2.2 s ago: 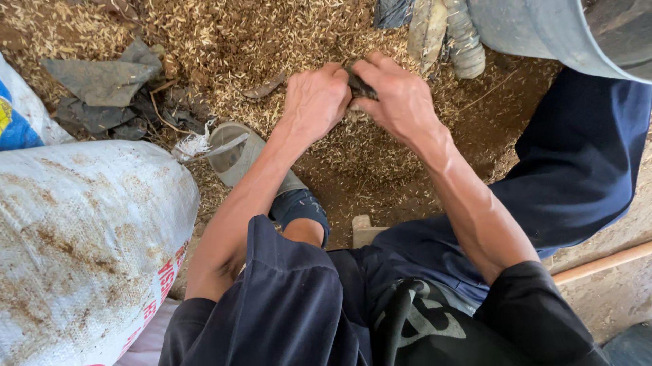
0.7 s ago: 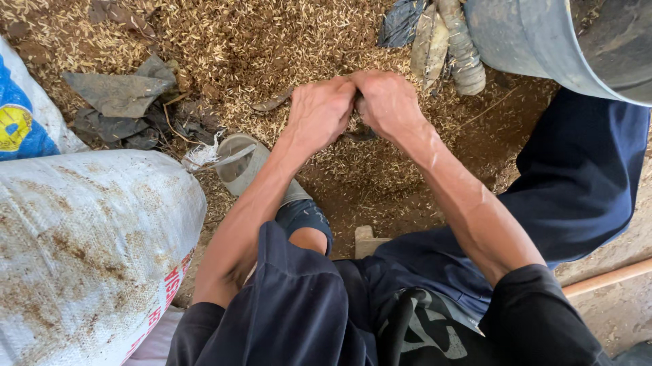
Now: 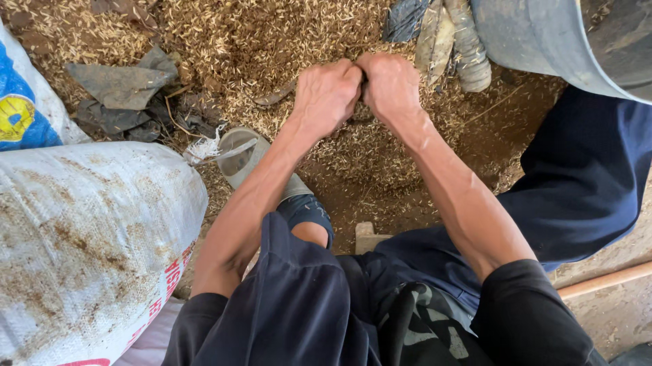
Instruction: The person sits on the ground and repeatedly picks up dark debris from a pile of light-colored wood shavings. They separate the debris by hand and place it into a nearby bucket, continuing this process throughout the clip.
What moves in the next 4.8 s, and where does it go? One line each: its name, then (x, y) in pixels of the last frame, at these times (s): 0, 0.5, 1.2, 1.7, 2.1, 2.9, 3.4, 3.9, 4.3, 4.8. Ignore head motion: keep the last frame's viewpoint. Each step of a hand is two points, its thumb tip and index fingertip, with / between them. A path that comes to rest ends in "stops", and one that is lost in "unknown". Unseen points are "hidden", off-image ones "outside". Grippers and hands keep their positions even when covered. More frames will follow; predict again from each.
small black plastic planting bag of soil: (362, 89) (359, 84) (330, 90) (372, 94) (384, 84) (379, 86) (378, 89) (366, 82) (356, 73) (361, 84)
left hand: (353, 80)/(347, 83) (341, 100)/(336, 99) (302, 100)/(310, 91) (346, 95)/(337, 97) (361, 85)/(354, 82) (357, 80)/(369, 40) (365, 69)/(355, 80) (342, 88)/(352, 58) (339, 75)/(333, 67) (346, 82)/(342, 63)
right hand: (370, 66)/(364, 70) (373, 104)/(373, 67) (371, 97)/(387, 57) (399, 130)/(392, 116) (421, 92)/(408, 86) (393, 167)/(382, 141) (424, 93)/(414, 77) (376, 86)/(378, 64) (370, 81)/(365, 58) (375, 91)/(376, 79)

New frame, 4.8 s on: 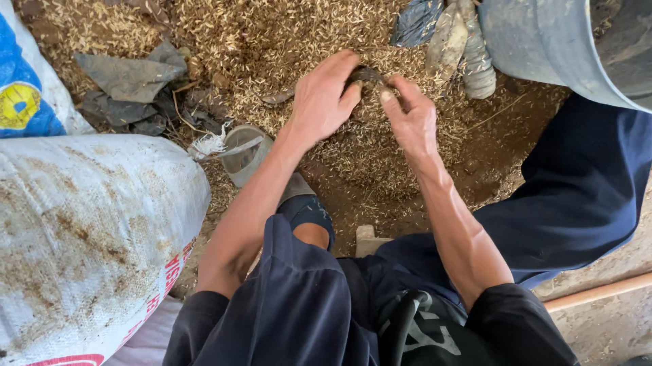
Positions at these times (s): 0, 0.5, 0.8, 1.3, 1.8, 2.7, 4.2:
left hand: (353, 85)/(350, 66) (345, 100)/(344, 96) (368, 81)/(364, 76) (342, 89)/(340, 88) (354, 72)/(360, 67) (347, 96)/(344, 77) (348, 126)/(327, 68)
right hand: (381, 95)/(383, 83) (394, 87)/(408, 63) (385, 95)/(388, 73) (362, 86)/(354, 66) (378, 94)/(381, 73) (383, 95)/(400, 71) (359, 185)/(360, 153)

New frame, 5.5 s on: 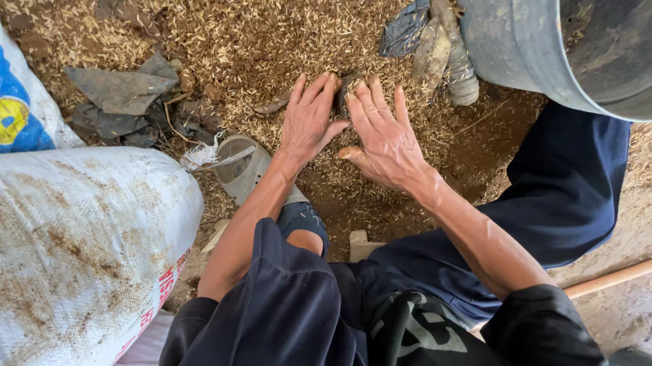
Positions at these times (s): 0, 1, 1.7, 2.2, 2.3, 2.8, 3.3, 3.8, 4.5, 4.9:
small black plastic planting bag of soil: (349, 95) (389, 108) outside outside outside outside (599, 58) (372, 135) stops
small black plastic planting bag of soil: hidden outside outside outside outside outside outside outside outside (403, 47)
left hand: (348, 128)/(332, 77) (295, 144)/(270, 107) (300, 147)/(275, 112) (300, 147)/(275, 110) (299, 147)/(274, 111) (300, 144)/(275, 108) (299, 141)/(276, 106) (297, 140)/(273, 105) (303, 143)/(276, 110) (304, 139)/(277, 105)
right hand: (335, 153)/(354, 95) (399, 136)/(391, 89) outside outside outside outside outside/(628, 93) (410, 131)/(412, 129) outside (424, 73)/(436, 20)

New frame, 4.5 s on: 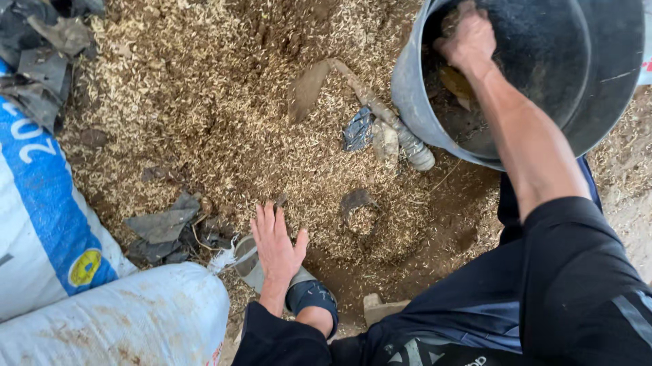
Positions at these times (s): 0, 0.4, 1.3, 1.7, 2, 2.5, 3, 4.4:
small black plastic planting bag of soil: (455, 24) (354, 156) (340, 177) stops
large gray plastic bucket: (520, 66) (520, 66) (568, 11) (577, 24) (581, 31) (589, 44) (566, 27) (492, 113)
right hand: (430, 43)/(458, 3) (367, 178)/(358, 151) outside unknown

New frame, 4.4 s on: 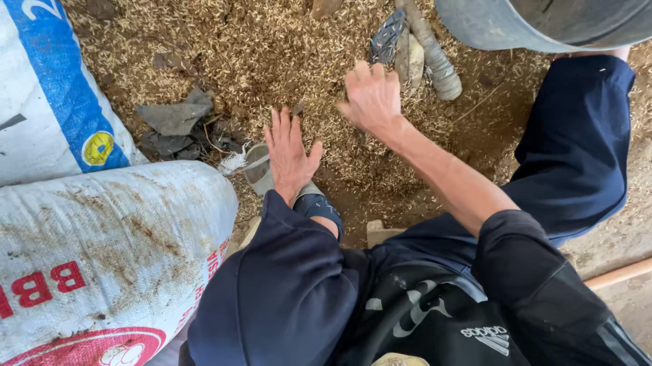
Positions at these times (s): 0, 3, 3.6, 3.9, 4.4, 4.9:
left hand: (318, 143)/(294, 115) (318, 152)/(294, 123) (331, 140)/(324, 119) (359, 127)/(352, 113) (362, 136)/(357, 123) (364, 126)/(359, 122)
right hand: (341, 102)/(362, 85) (457, 78)/(470, 58) (393, 131)/(401, 146) (402, 188)/(388, 158) (430, 142)/(425, 137) (389, 167)/(399, 139)

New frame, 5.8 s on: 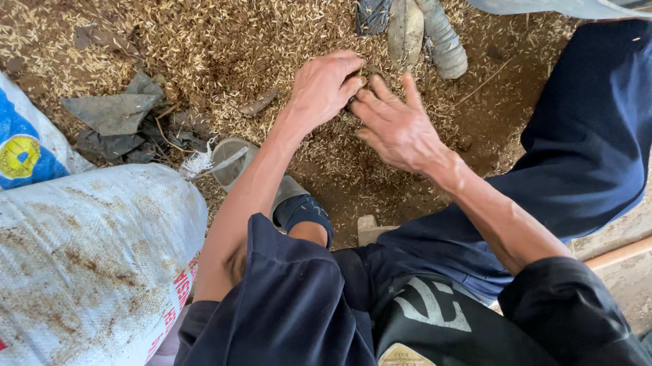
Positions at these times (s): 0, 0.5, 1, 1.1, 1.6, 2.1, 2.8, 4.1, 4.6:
small black plastic planting bag of soil: (367, 86) (375, 91) (376, 86) (376, 86) (376, 86) (376, 86) (376, 86) outside outside
left hand: (357, 79)/(359, 66) (350, 90)/(346, 95) (342, 103)/(327, 74) (328, 117)/(314, 87) (308, 145)/(286, 120) (313, 154)/(295, 119) (310, 148)/(293, 119) (313, 157)/(296, 127) (314, 158)/(297, 128)
right hand: (359, 134)/(354, 103) (394, 94)/(400, 76) (414, 148)/(397, 132) (423, 138)/(416, 125) (399, 138)/(421, 89) (364, 145)/(376, 88) (357, 130)/(346, 83) outside outside

